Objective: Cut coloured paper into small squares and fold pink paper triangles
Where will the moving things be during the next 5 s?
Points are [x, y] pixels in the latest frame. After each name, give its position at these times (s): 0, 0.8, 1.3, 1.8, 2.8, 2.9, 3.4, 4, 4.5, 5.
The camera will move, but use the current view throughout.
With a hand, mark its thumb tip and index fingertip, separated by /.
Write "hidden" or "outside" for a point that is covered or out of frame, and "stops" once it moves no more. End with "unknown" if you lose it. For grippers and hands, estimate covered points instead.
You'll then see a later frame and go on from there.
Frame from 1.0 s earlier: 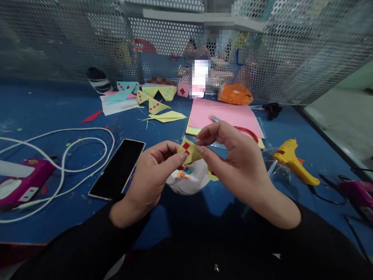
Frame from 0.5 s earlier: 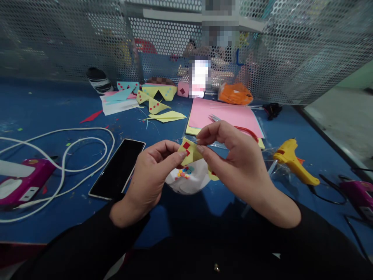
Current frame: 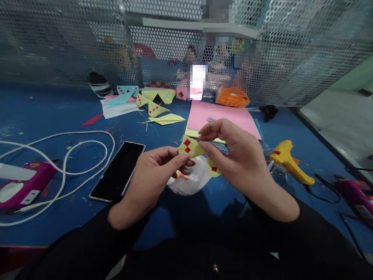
yellow folded paper piece with red diamonds: [198, 149] [196, 139] stops
yellow hot glue gun: [286, 158] [284, 155] [290, 153] [292, 170] [222, 185] [222, 185] stops
left hand: [193, 154]/[192, 159] [183, 145]/[183, 152] [184, 146]/[184, 153] [184, 147]/[187, 153] [185, 150]/[185, 151] stops
right hand: [205, 142]/[202, 136] [284, 164]/[290, 168] [287, 159]/[301, 164] [260, 178]/[252, 167] [214, 183]/[211, 181] [214, 184]/[211, 183] [215, 185]/[212, 184] [215, 184]/[212, 186] [213, 184]/[213, 186] [214, 185]/[215, 187]

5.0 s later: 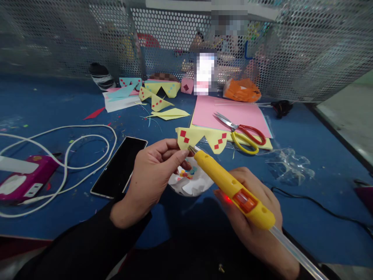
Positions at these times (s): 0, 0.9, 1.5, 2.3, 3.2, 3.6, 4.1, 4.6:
yellow folded paper piece with red diamonds: [203, 136] [203, 136] [203, 137] [203, 137] [200, 135] [196, 133] [198, 133] [199, 135]
yellow hot glue gun: [233, 189] [233, 189] [234, 190] [236, 190] [260, 184] [323, 159] [306, 157] [297, 156]
left hand: [192, 150]/[191, 149] [191, 150]/[192, 148] [191, 150]/[192, 149] [191, 150]/[191, 149] [190, 147]/[190, 146] [188, 144]/[184, 146] [190, 144]/[186, 145] [190, 146]/[188, 147]
right hand: [221, 188]/[222, 191] [220, 189]/[222, 191] [219, 189]/[223, 193] [221, 189]/[226, 192] [235, 187]/[233, 191] [291, 167]/[279, 163] [298, 165]/[306, 162] [297, 167]/[300, 163]

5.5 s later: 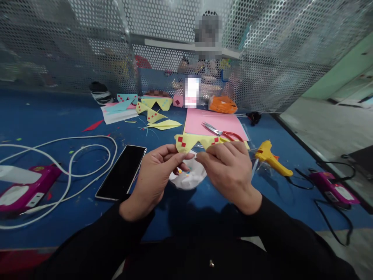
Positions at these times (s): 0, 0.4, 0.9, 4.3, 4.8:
yellow folded paper piece with red diamonds: [197, 141] [187, 137] [183, 130] hidden hidden
left hand: [192, 150]/[190, 152] [182, 145]/[179, 147] [175, 142]/[172, 143] unknown
right hand: [202, 154]/[201, 162] [260, 182]/[257, 184] [249, 153]/[248, 142] [185, 169]/[191, 173] [182, 169]/[189, 174]

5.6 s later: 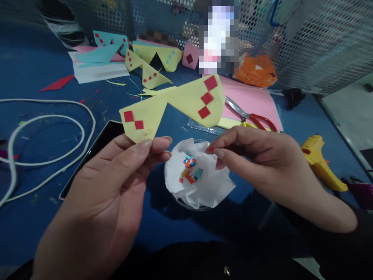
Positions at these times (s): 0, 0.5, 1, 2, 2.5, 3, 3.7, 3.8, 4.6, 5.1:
yellow folded paper piece with red diamonds: [171, 103] [207, 117] [241, 124] [239, 130] [240, 131] [239, 132] [236, 129] [235, 128] [252, 140] [249, 148]
small red paper square: [210, 149] [219, 171] [230, 165] [226, 162] [223, 166] [222, 165] [273, 181] [267, 180] [235, 174] [229, 169]
left hand: [148, 139]/[148, 146] [192, 146]/[186, 148] [228, 155]/[218, 152] [227, 164]/[215, 155] [233, 169]/[212, 156] [236, 166]/[216, 152] [224, 160]/[216, 155] [224, 158]/[217, 154] [233, 171]/[230, 175] [233, 173]/[237, 183]
right hand: [217, 152]/[212, 156] [223, 170]/[219, 177] [237, 170]/[233, 178] [233, 170]/[228, 178] [229, 171]/[225, 184] [230, 169]/[226, 174] [273, 179]/[273, 192] [290, 185]/[285, 197] [248, 175]/[242, 184] [242, 169]/[238, 181]

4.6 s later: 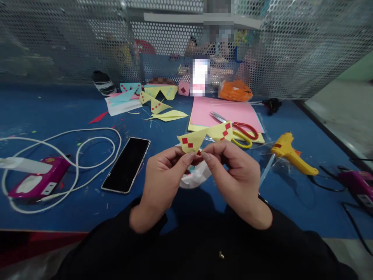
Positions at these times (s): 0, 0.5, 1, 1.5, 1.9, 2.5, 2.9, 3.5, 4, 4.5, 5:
yellow folded paper piece with red diamonds: [206, 135] [206, 140] [207, 140] [207, 141] [211, 150] [210, 154] [211, 154] [211, 154] [209, 150] stops
small red paper square: [199, 153] [199, 153] [199, 153] [198, 154] [204, 160] [202, 162] [202, 162] [203, 163] [202, 160] stops
left hand: [199, 152]/[198, 155] [199, 153]/[203, 159] [200, 155]/[202, 159] [199, 155]/[202, 161] [204, 161]/[207, 170] [206, 163]/[208, 170] [206, 163]/[208, 171] [203, 158]/[208, 168] [199, 153]/[200, 173] [198, 153]/[204, 170] [199, 154]/[201, 174]
right hand: [206, 153]/[203, 158] [207, 153]/[204, 158] [207, 153]/[205, 158] [207, 154]/[205, 157] [218, 145]/[210, 138] [213, 149]/[209, 144] [213, 150]/[209, 146] [215, 150]/[211, 146] [209, 158]/[208, 160] [209, 156]/[205, 162] [210, 158]/[205, 162]

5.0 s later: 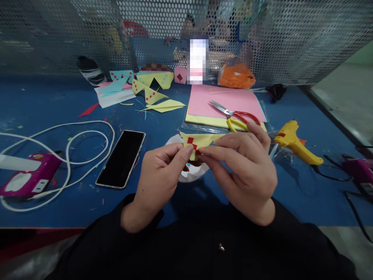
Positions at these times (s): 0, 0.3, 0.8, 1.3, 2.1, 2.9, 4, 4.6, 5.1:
yellow folded paper piece with red diamonds: [206, 140] [212, 145] [212, 148] [213, 148] [210, 149] [196, 130] [159, 104] [110, 63] [118, 74]
left hand: [195, 145]/[197, 167] [200, 147]/[208, 160] [208, 155]/[205, 165] [203, 152]/[206, 165] [201, 149]/[203, 163] [186, 136]/[184, 145] [149, 104]/[152, 111] [110, 61]/[106, 59] [109, 65]/[103, 56]
right hand: [207, 150]/[202, 154] [220, 140]/[214, 131] [218, 141]/[214, 132] [219, 141]/[214, 133] [216, 143]/[213, 136] [218, 135]/[222, 122] [229, 152]/[236, 131] [214, 159]/[213, 146] [215, 155]/[210, 148]

